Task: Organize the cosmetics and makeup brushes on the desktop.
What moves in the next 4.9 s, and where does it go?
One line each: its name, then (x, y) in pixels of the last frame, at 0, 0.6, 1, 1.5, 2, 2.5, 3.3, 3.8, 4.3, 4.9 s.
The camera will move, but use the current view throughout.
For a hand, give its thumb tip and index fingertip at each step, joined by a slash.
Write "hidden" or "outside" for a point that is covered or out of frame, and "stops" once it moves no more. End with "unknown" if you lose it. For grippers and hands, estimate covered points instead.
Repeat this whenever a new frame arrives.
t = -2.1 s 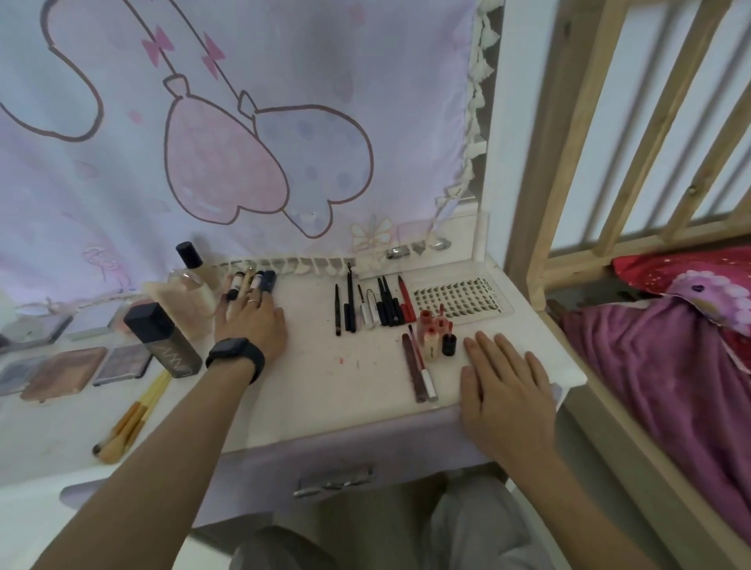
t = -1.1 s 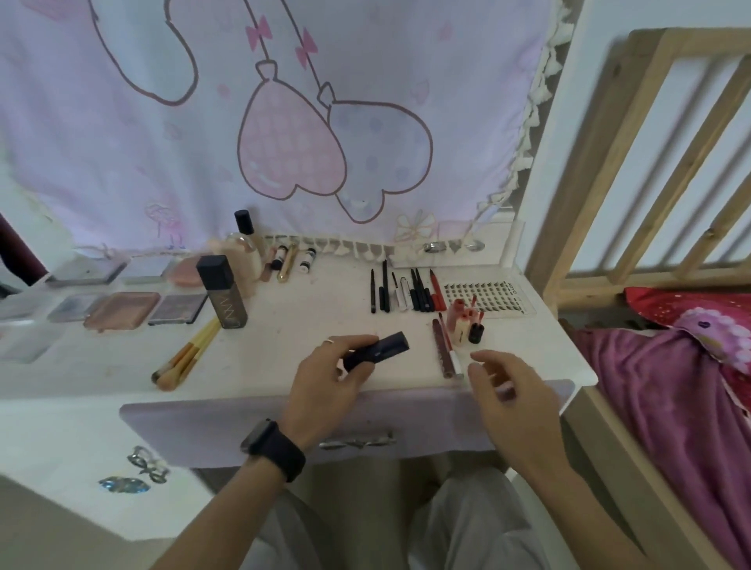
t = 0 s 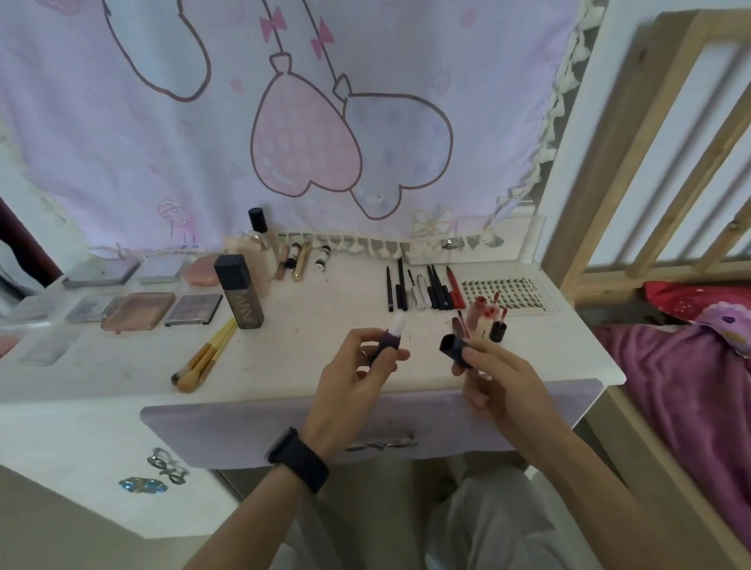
navy lipstick tube: (388, 340) (487, 336) (496, 342) stops
navy lipstick cap: (454, 349) (534, 351) (516, 348) (513, 348) stops
white and black lip tint tube: (322, 261) (322, 261) (322, 261) (322, 261) (322, 261) (325, 253) (332, 301) (405, 330) (418, 366) (415, 353)
left hand: (392, 350)/(392, 337) (491, 343)/(486, 329) (501, 347)/(485, 329) (501, 352)/(485, 333) (456, 331)/(448, 316) (350, 272)/(340, 255) (331, 301)/(324, 288) (395, 336)/(404, 318) (393, 342)/(392, 370) (422, 363)/(419, 337)
right hand: (463, 353)/(447, 353) (528, 363)/(532, 351) (514, 356)/(512, 342) (511, 356)/(510, 341) (529, 366)/(522, 345) (532, 348)/(528, 334) (534, 349)/(529, 332) (504, 334)/(501, 339) (434, 342)/(440, 381) (434, 322)/(444, 370)

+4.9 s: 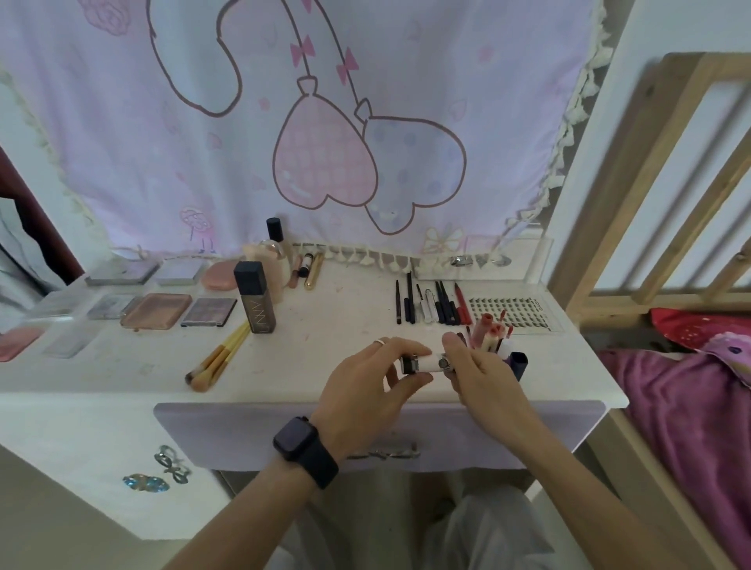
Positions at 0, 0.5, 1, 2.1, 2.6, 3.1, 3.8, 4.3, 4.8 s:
white and black lip tint tube: (422, 364) (418, 351) (416, 351) (419, 343) (419, 343) (419, 337) (511, 252) (536, 300) (531, 323)
lip tint cap with red applicator: hidden (440, 352) (438, 352) (449, 338) (459, 330) (476, 329) (580, 314) (559, 328) (535, 333)
left hand: (429, 375)/(427, 349) (421, 357)/(425, 338) (420, 353)/(421, 337) (415, 349)/(412, 338) (416, 346)/(415, 336) (411, 341)/(417, 332) (513, 264)/(506, 254) (537, 316)/(525, 305) (529, 331)/(508, 322)
right hand: (442, 335)/(450, 383) (443, 333)/(437, 351) (444, 344)/(441, 346) (443, 344)/(436, 328) (451, 335)/(444, 321) (470, 333)/(462, 317) (579, 325)/(577, 305) (556, 331)/(560, 320) (540, 331)/(541, 323)

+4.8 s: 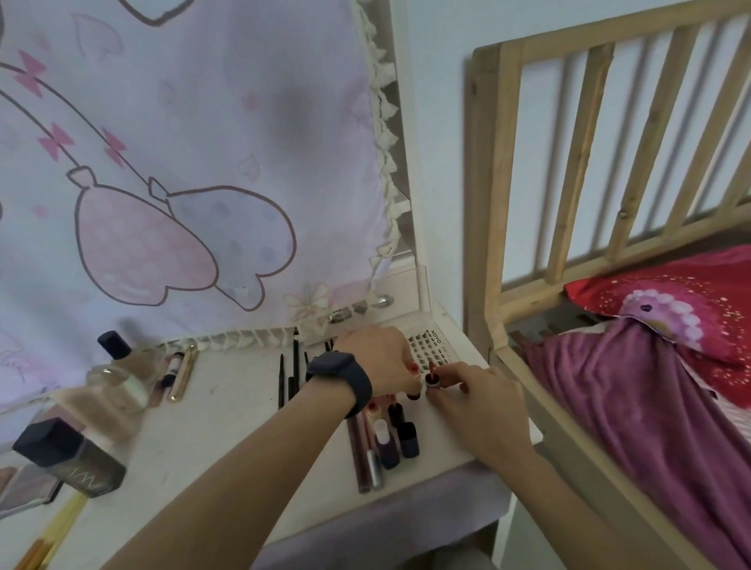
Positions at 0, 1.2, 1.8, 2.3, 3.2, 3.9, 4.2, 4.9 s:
gold mascara tube: (183, 373) (183, 373) (183, 373) (183, 373) (221, 414) (220, 457) (220, 456) (238, 460)
left hand: (419, 384)/(397, 378) (420, 387)/(401, 378) (280, 331)/(291, 334) (191, 431)/(193, 401) (183, 450)/(192, 421) (195, 487)/(209, 464) (200, 479)/(207, 456) (203, 440)/(194, 498)
right hand: (432, 379)/(434, 366) (421, 379)/(431, 373) (387, 398)/(376, 385) (215, 493)/(216, 459) (219, 486)/(226, 453) (234, 479)/(230, 500) (241, 471)/(252, 496) (234, 437)/(248, 479)

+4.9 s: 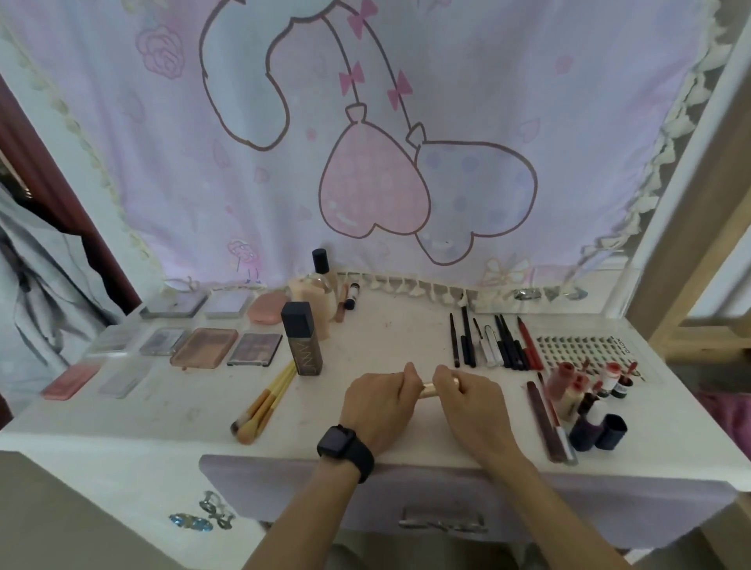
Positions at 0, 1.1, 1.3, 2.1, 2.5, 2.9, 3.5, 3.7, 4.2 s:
gold mascara tube: (425, 390) (407, 373) (408, 373) (406, 370) (407, 373) (408, 382) (418, 378) (426, 381) (428, 386)
gold mascara cap with wand: hidden (458, 376) (455, 376) (454, 373) (456, 375) (456, 380) (484, 376) (492, 385) (519, 375)
left hand: (416, 361)/(397, 406) (405, 363)/(409, 364) (406, 364)/(409, 365) (401, 359)/(406, 369) (402, 358)/(407, 370) (401, 371)/(405, 383) (405, 373)/(401, 392) (413, 374)/(408, 396) (417, 383)/(412, 402)
right hand: (437, 369)/(452, 407) (446, 364)/(444, 361) (450, 361)/(444, 375) (452, 372)/(448, 367) (452, 372)/(443, 371) (456, 365)/(449, 381) (477, 379)/(468, 364) (486, 366)/(480, 383) (512, 370)/(497, 370)

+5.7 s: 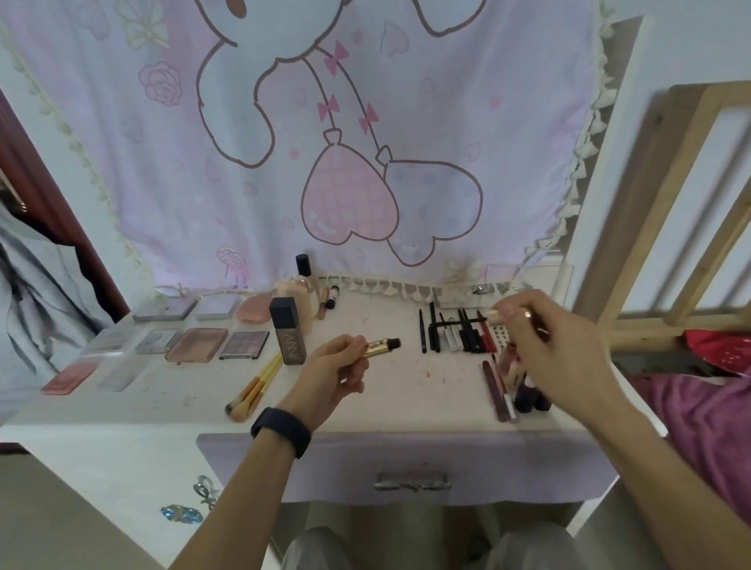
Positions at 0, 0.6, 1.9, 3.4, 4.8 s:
gold mascara tube: (374, 349) (378, 327) (415, 333) stops
gold mascara cap with wand: (499, 317) (445, 324) (440, 352) (408, 338) (399, 336)
left hand: (368, 342)/(369, 356) (381, 336)/(392, 328) (424, 318)/(413, 332) (416, 326)/(402, 339) (357, 308)/(343, 307)
right hand: (499, 306)/(490, 317) (453, 335)/(440, 329) (437, 358)/(438, 355) (419, 392)/(426, 378) (419, 394)/(424, 376)

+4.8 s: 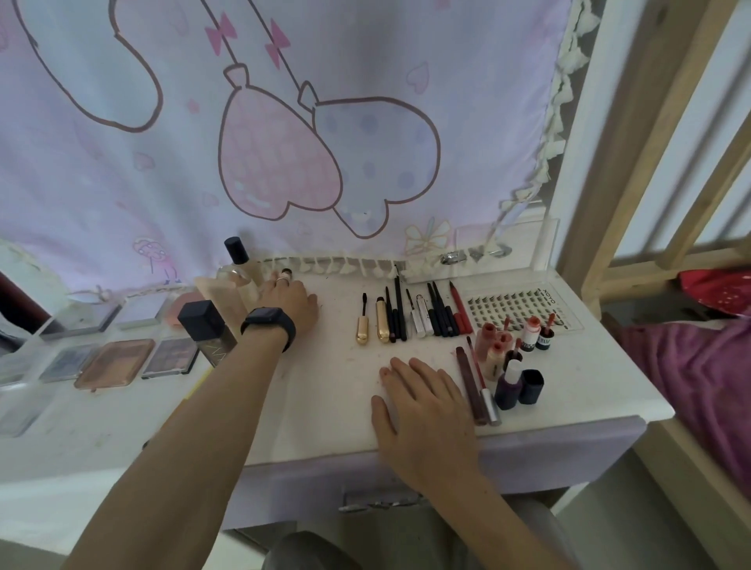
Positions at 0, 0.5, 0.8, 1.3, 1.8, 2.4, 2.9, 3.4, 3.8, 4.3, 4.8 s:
pale pink and black lip tint tube: (285, 277) (307, 290) (326, 311) (344, 350) (357, 410) (381, 449) (400, 447) (425, 434) (423, 428) (399, 425) (385, 432)
left hand: (308, 295)/(295, 294) (301, 284)/(292, 293) (329, 315)/(322, 321) (358, 351)/(354, 342) (383, 399)/(374, 379) (375, 404)/(394, 431) (405, 437)/(405, 410) (429, 421)/(431, 389) (426, 414)/(428, 384) (403, 415)/(409, 385) (390, 421)/(399, 394)
right hand: (381, 400)/(388, 374) (380, 399)/(387, 373) (379, 399)/(388, 374) (376, 389)/(380, 367) (394, 371)/(388, 424) (395, 386)/(399, 448) (422, 436)/(419, 411) (441, 408)/(448, 391) (446, 407)/(449, 380) (434, 398)/(434, 384) (428, 398)/(427, 399)

